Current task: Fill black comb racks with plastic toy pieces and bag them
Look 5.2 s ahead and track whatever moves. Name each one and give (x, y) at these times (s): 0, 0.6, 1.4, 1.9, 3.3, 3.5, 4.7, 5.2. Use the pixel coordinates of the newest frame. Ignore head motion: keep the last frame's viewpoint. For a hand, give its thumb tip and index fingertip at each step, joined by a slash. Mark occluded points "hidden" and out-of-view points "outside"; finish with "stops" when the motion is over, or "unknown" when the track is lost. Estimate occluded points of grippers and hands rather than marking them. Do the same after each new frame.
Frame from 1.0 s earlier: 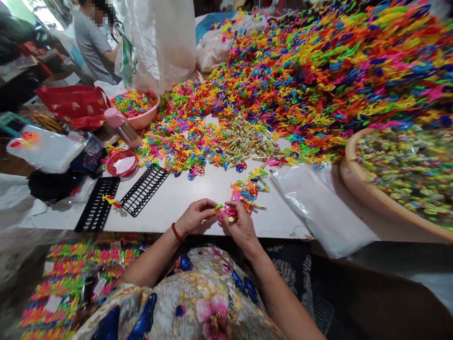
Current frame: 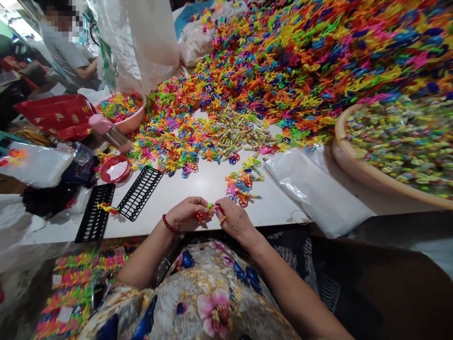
orange toy bicycle with red and green wheels: (205, 212) (197, 199) (199, 199) (191, 200) (201, 205) (202, 205) hidden hidden
small wrapped candy stick: (221, 216) (216, 214) (211, 210) (208, 212) (210, 209) (209, 210) hidden hidden
left hand: (210, 210)/(208, 209) (196, 195)/(196, 193) (191, 189)/(201, 199) (191, 189)/(190, 191) (198, 192)/(199, 197) (199, 192)/(199, 198) (184, 162)/(185, 158) (190, 160)/(188, 160)

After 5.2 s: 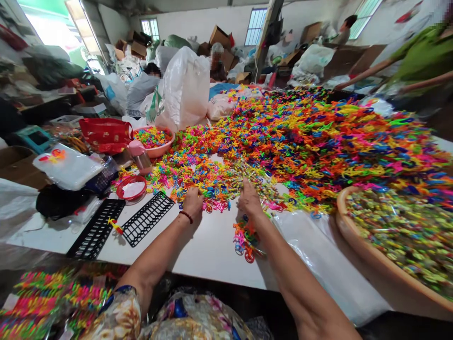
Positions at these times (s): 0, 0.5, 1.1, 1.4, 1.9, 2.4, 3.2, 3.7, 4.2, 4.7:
green toy bicycle with blue wheels: hidden (196, 202) (202, 218) (206, 227) (210, 236) (212, 239) (222, 234) hidden hidden hidden
pink toy bicycle with red and blue wheels: hidden hidden hidden hidden hidden hidden (201, 209) (197, 212) (211, 233) (210, 239)
small wrapped candy stick: hidden (223, 218) (221, 230) (221, 233) (221, 240) (222, 245) (232, 241) hidden hidden hidden
small wrapped candy stick: hidden hidden hidden hidden hidden hidden hidden (229, 244) (225, 244) (221, 250)
left hand: (203, 197)/(201, 196) (199, 202)/(197, 198) (203, 213)/(199, 213) (206, 217)/(202, 217) (211, 223)/(208, 229) (213, 226)/(210, 232) (206, 218)/(206, 222) (204, 215)/(197, 210) (210, 227)/(207, 223) (212, 225)/(208, 231)
right hand: (238, 193)/(239, 182) (219, 218)/(220, 220) (214, 228)/(212, 227) (214, 232)/(211, 232) (215, 239)/(213, 244) (219, 242)/(216, 247) (226, 240)/(226, 247) (222, 240)/(220, 237) (218, 239)/(215, 234) (214, 243)/(211, 241)

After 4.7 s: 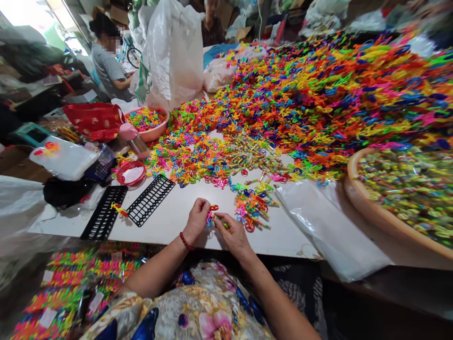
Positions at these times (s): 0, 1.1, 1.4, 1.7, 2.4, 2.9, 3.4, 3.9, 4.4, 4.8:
pink toy bicycle with red and blue wheels: (211, 214) (213, 219) (211, 220) (240, 211) hidden hidden hidden hidden hidden hidden
yellow toy bicycle with green and navy wheels: hidden hidden hidden hidden (188, 186) (203, 205) (211, 213) (203, 213) (209, 220) (208, 222)
small wrapped candy stick: (223, 223) (220, 230) (215, 234) (247, 200) hidden hidden hidden hidden hidden hidden
left hand: (213, 202)/(209, 207) (209, 207)/(210, 207) (207, 210)/(208, 209) (195, 185)/(194, 183) (189, 175)/(187, 179) (205, 202)/(200, 203) (213, 216)/(209, 211) (204, 203)/(204, 207) (209, 207)/(208, 215) (210, 209)/(206, 218)
right hand: (215, 218)/(212, 216) (214, 226)/(209, 225) (211, 230)/(206, 231) (242, 204)/(242, 194) (221, 216)/(219, 221) (216, 220)/(214, 218) (219, 220)/(217, 213) (212, 227)/(207, 219) (214, 222)/(212, 221) (210, 230)/(207, 225)

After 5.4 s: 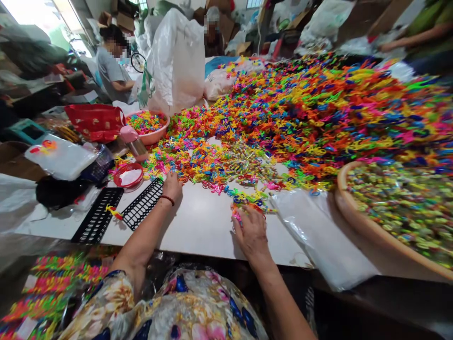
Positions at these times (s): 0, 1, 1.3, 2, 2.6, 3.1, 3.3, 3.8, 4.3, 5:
orange toy bicycle with blue and red wheels: hidden (192, 207) (192, 208) (206, 213) (210, 222) (205, 213) (200, 216) (200, 222) (205, 226) (206, 227)
small wrapped candy stick: hidden hidden hidden hidden (222, 229) (216, 223) (208, 226) (208, 225) (212, 230) (211, 231)
small wrapped candy stick: hidden hidden hidden hidden (227, 230) (222, 227) (213, 228) (214, 229) (218, 235) (221, 237)
left hand: (182, 181)/(181, 176) (191, 200)/(193, 203) (192, 201)/(195, 206) (210, 216)/(205, 215) (213, 222)/(216, 219) (199, 211)/(202, 212) (198, 209)/(198, 213) (198, 210)/(199, 213) (204, 213)/(205, 217) (207, 214)/(206, 220)
right hand: (238, 215)/(238, 207) (243, 180)/(245, 169) unknown

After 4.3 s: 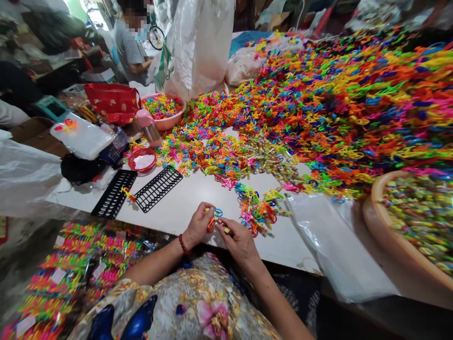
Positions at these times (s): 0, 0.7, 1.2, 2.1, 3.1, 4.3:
orange toy bicycle with blue and red wheels: (214, 219) (214, 220) (230, 212) hidden hidden hidden
yellow toy bicycle with navy wheel: hidden hidden hidden hidden (202, 175) (223, 203)
small wrapped candy stick: (226, 230) (229, 232) (248, 224) (240, 230) (233, 227) hidden
left hand: (215, 208)/(214, 210) (217, 208)/(215, 213) (228, 195)/(227, 198) (215, 173)/(211, 173) (202, 174)/(197, 175) (219, 208)/(220, 200)
right hand: (218, 225)/(215, 220) (218, 227)/(214, 221) (239, 219)/(236, 214) (236, 223)/(232, 215) (229, 223)/(224, 221) (233, 203)/(233, 202)

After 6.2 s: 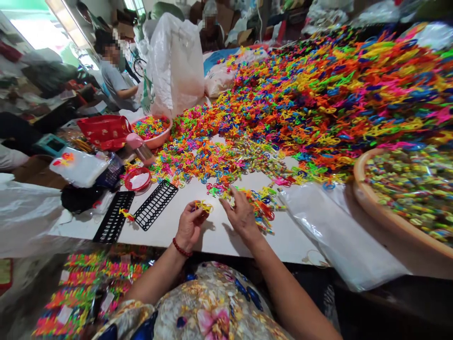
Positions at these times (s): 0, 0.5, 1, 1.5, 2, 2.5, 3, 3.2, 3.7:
yellow toy bicycle with navy wheel: (204, 208) (204, 212) (205, 216) (209, 223) (214, 222) (259, 201) hidden hidden hidden
small wrapped candy stick: hidden (215, 231) (225, 218) hidden hidden hidden hidden hidden hidden
left hand: (203, 207)/(197, 202) (197, 200)/(204, 207) (202, 207)/(204, 208) (206, 209)/(207, 214) (211, 212)/(211, 214) (214, 195)/(213, 189) (199, 184)/(200, 189) (196, 184)/(196, 190) (201, 193)/(198, 193)
right hand: (220, 198)/(223, 189) (219, 223)/(205, 212) (214, 219)/(215, 211) (214, 221)/(212, 222) (215, 227)/(211, 226) (255, 204)/(256, 200) (238, 172)/(237, 167) (236, 170)/(234, 164) (222, 188)/(225, 188)

